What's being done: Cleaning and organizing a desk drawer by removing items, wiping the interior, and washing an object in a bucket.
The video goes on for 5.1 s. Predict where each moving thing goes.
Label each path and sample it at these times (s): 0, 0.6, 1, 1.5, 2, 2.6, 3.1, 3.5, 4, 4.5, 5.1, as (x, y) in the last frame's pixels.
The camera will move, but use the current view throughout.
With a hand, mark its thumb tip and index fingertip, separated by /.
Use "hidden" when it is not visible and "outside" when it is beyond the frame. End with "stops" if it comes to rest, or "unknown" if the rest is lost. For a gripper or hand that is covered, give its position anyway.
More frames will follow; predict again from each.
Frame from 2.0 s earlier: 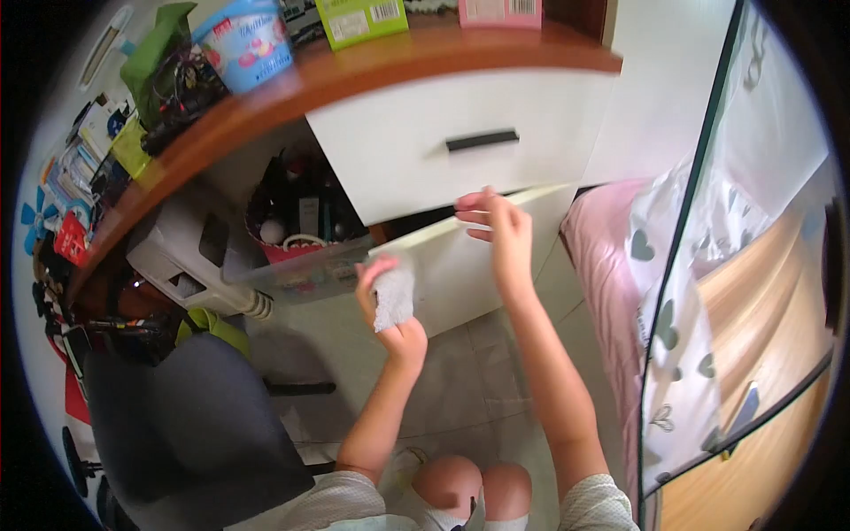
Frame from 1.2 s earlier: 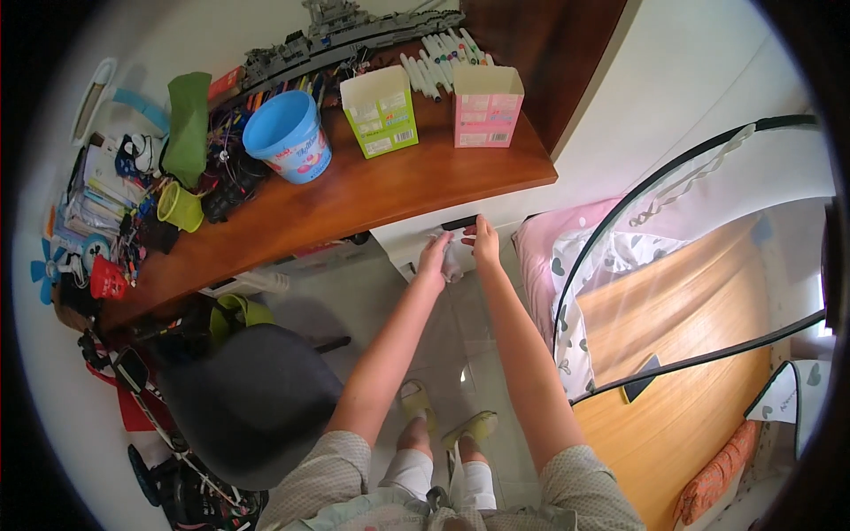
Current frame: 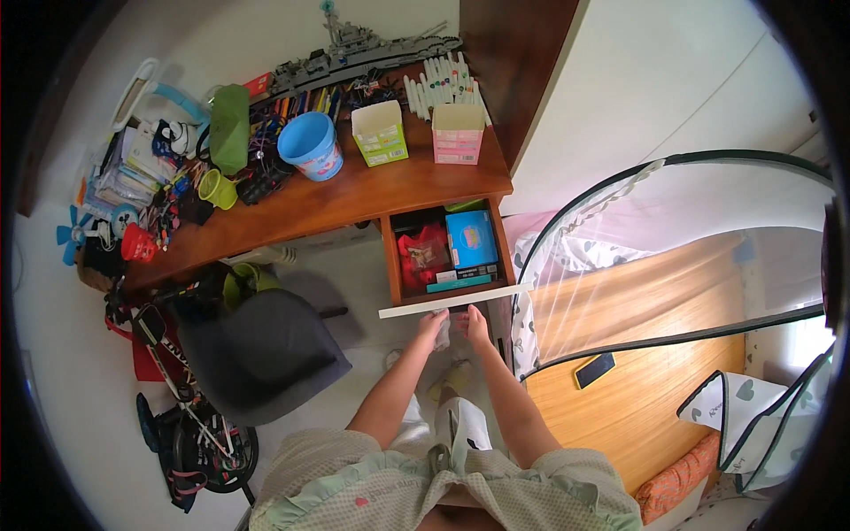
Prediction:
wooden drawer with white front: (446, 260) (450, 281) (459, 284) (460, 290) (460, 281) stops
crumpled white cleaning wipe: (442, 333) (440, 376) (420, 315) (426, 324) (450, 318) (433, 297) (431, 291) (440, 298) (451, 275) stops
lime green plastic box: (465, 206) (465, 206) (465, 206) (465, 206) (465, 206) (465, 206) (465, 206) (465, 206) (465, 206) (474, 229) (472, 222)
left hand: (446, 309)/(447, 312) (458, 361)/(456, 366) (433, 301)/(436, 308) (438, 312)/(442, 313) (454, 308)/(461, 310) (438, 295)/(449, 300) (441, 283)/(448, 288) (445, 279)/(454, 277) (456, 237)/(465, 209) (469, 229)/(465, 206) (464, 239)/(466, 207)
right hand: (470, 303)/(460, 308) (476, 345)/(465, 351) (484, 354)/(475, 349) (484, 366)/(477, 360) (479, 360)/(492, 363) (437, 308)/(444, 307) (431, 302)/(429, 303) (444, 307)/(451, 312) (471, 263)/(475, 278) (471, 269)/(477, 276) (477, 269)/(483, 276)

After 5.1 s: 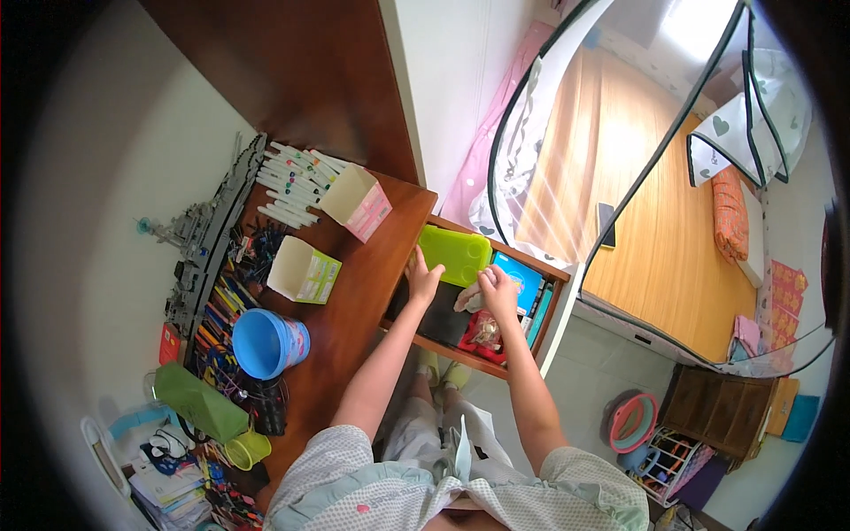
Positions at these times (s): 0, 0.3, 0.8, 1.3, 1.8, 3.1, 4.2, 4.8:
crumpled white cleaning wipe: (469, 297) (472, 295) (491, 316) (469, 300) (398, 294) (430, 324) (467, 339) (463, 335)
lime green plastic box: (454, 255) (449, 256) (468, 271) (415, 278) (339, 308) (327, 294) stops
left hand: (442, 265)/(414, 244) (430, 270)/(426, 257) (445, 282)/(434, 267) (395, 318)/(392, 299) (354, 355)/(348, 336) (396, 318)/(369, 292) (424, 308)/(418, 286) (421, 303)/(415, 283)
right hand: (481, 274)/(487, 273) (484, 270)/(488, 272) (506, 291)/(511, 287) (478, 270)/(482, 267) (389, 268)/(393, 261) (436, 304)/(439, 301) (455, 320)/(467, 328) (461, 306)/(455, 312)

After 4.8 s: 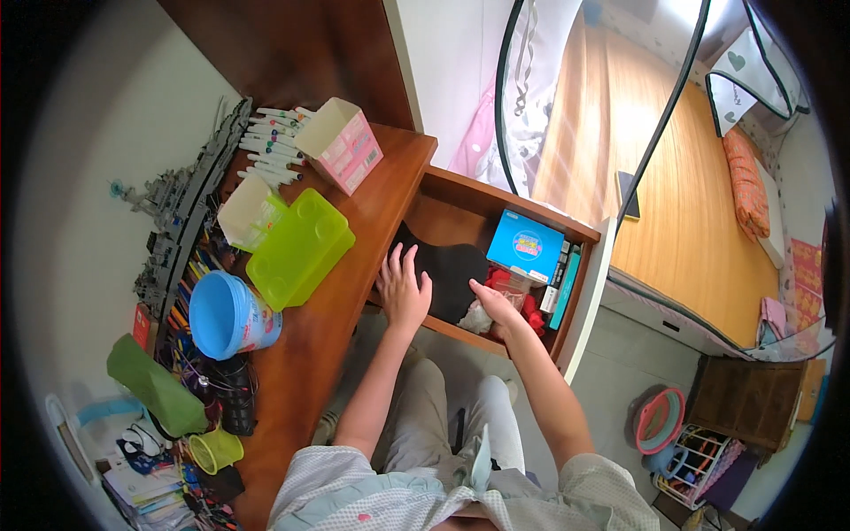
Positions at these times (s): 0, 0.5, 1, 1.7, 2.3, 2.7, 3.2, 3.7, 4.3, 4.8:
crumpled white cleaning wipe: (475, 316) (486, 299) (495, 293) (535, 281) (538, 316) (476, 333) (375, 317) (352, 292) (562, 288) (546, 297)
black expanding file organizer: (441, 277) (448, 274) (457, 274) (486, 260) (446, 300) (355, 376) (290, 390) (285, 370) (289, 376) (289, 376)
left hand: (423, 274)/(414, 248) (427, 262)/(414, 242) (421, 260)/(405, 236) (400, 251)/(395, 232) (365, 293)/(406, 255) (333, 398)/(346, 358) (326, 415)/(331, 402) (331, 398)/(341, 374) (465, 296)/(463, 278) (496, 231)/(485, 230)
right hand: (471, 279)/(464, 290) (482, 264)/(475, 271) (495, 257)/(486, 257) (550, 244)/(535, 237) (542, 266)/(527, 260) (436, 294)/(436, 296) (312, 290)/(340, 294) (294, 274)/(307, 270) (566, 249)/(554, 260) (553, 262)/(542, 269)

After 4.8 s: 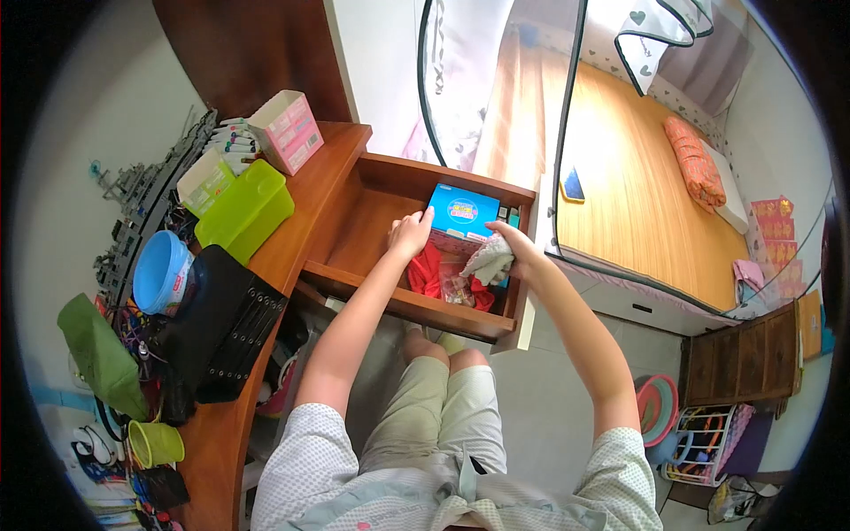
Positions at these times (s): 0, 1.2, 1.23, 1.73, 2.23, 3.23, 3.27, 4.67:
crumpled white cleaning wipe: (489, 260) (421, 229) (414, 233) (267, 328) (254, 337) (483, 264) (481, 261) (447, 245)
blue cardboard box: (462, 216) (357, 167) (347, 169) (173, 287) (173, 315) stops
small clear bag of trinkets: (457, 285) (457, 285) (457, 285) (457, 285) (457, 285) (457, 285) (457, 285) (404, 235)
left hand: (432, 208)/(424, 215) (357, 211)/(322, 192) (344, 213)/(307, 197) (179, 322)/(142, 317) (193, 364)/(147, 351) (412, 270)/(409, 244) (414, 271)/(411, 240) (399, 253)/(396, 247)
right hand: (488, 221)/(480, 233) (405, 188)/(417, 152) (394, 190)/(407, 152) (223, 294)/(226, 242) (208, 302)/(202, 248) (464, 227)/(450, 218) (458, 233)/(447, 224) (424, 206)/(422, 206)

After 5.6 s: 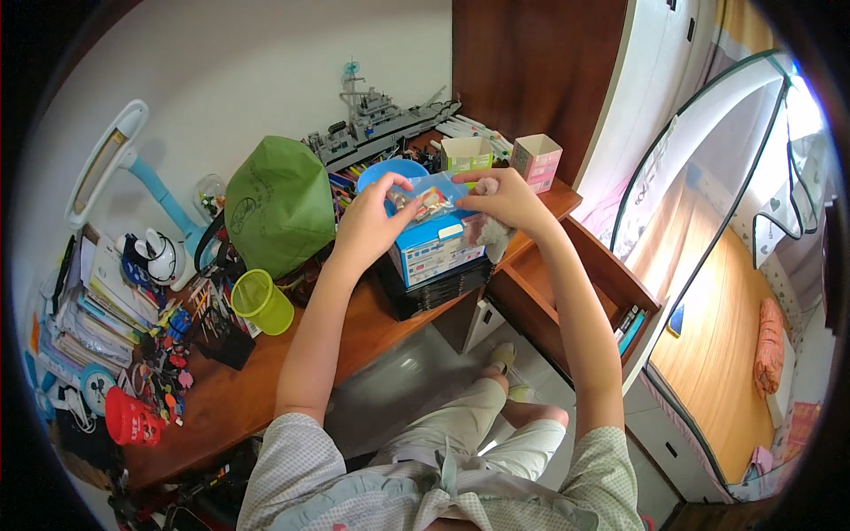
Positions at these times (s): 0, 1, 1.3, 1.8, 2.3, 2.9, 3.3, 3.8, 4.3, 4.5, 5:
crumpled white cleaning wipe: (491, 234) (624, 334) (613, 309) (584, 287) stops
red fabric scarf: (591, 327) (591, 327) (582, 326) (577, 332) (575, 336) (582, 325) (598, 285) (605, 245) (471, 136) (431, 158) (443, 175)
left hand: (417, 205)/(405, 188) (578, 300)/(578, 289) (574, 299)/(573, 287) (567, 304)/(565, 290) (566, 330)/(569, 307) (573, 315)/(579, 310) (585, 273)/(591, 266) (595, 244)/(592, 231) (465, 144)/(455, 121) (415, 165)/(405, 144) (421, 170)/(405, 146)
right hand: (464, 206)/(460, 187) (625, 303)/(623, 295) (619, 279)/(615, 284) (585, 270)/(591, 264) (581, 351)/(585, 326) (592, 315)/(594, 308) (615, 284)/(611, 275) (602, 257)/(611, 232) (486, 155)/(485, 116) (449, 175)/(442, 145) (460, 183)/(459, 151)

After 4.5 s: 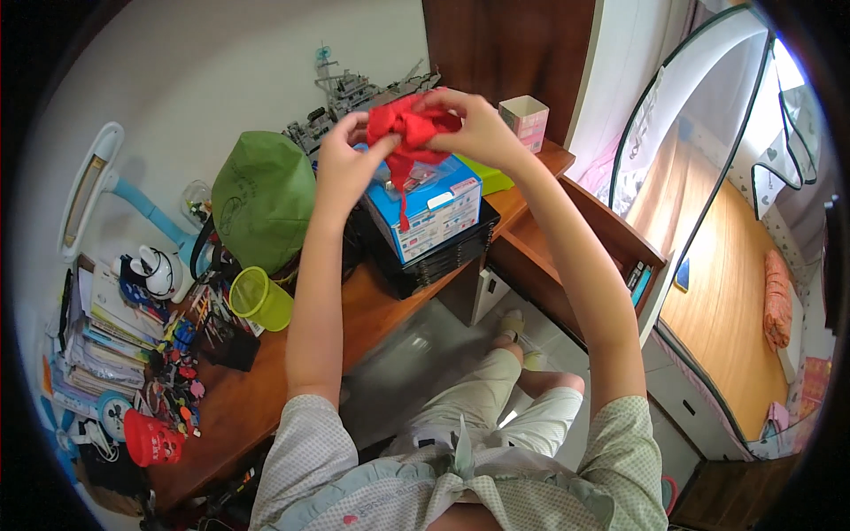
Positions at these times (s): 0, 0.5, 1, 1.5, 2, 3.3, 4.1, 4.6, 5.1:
red fabric scarf: (412, 129) (427, 145) (437, 144) stops
black and white pen boxes: (635, 276) (635, 276) (635, 276) (635, 276) (617, 300) (605, 287) (578, 234) (520, 202) (503, 196)
left hand: (396, 138)/(384, 118) (403, 142)/(385, 121) (449, 121)/(436, 91) (614, 255)/(617, 250) (620, 283)/(616, 271) (611, 288)/(599, 280) (569, 224)/(573, 230) (516, 237)/(530, 234) (513, 234)/(506, 220)
right hand: (432, 144)/(422, 115) (445, 150)/(441, 119) (526, 154)/(522, 115) (640, 260)/(641, 248) (637, 266)/(635, 261) (626, 257)/(632, 263) (598, 227)/(590, 225) (541, 195)/(549, 197) (516, 202)/(536, 193)

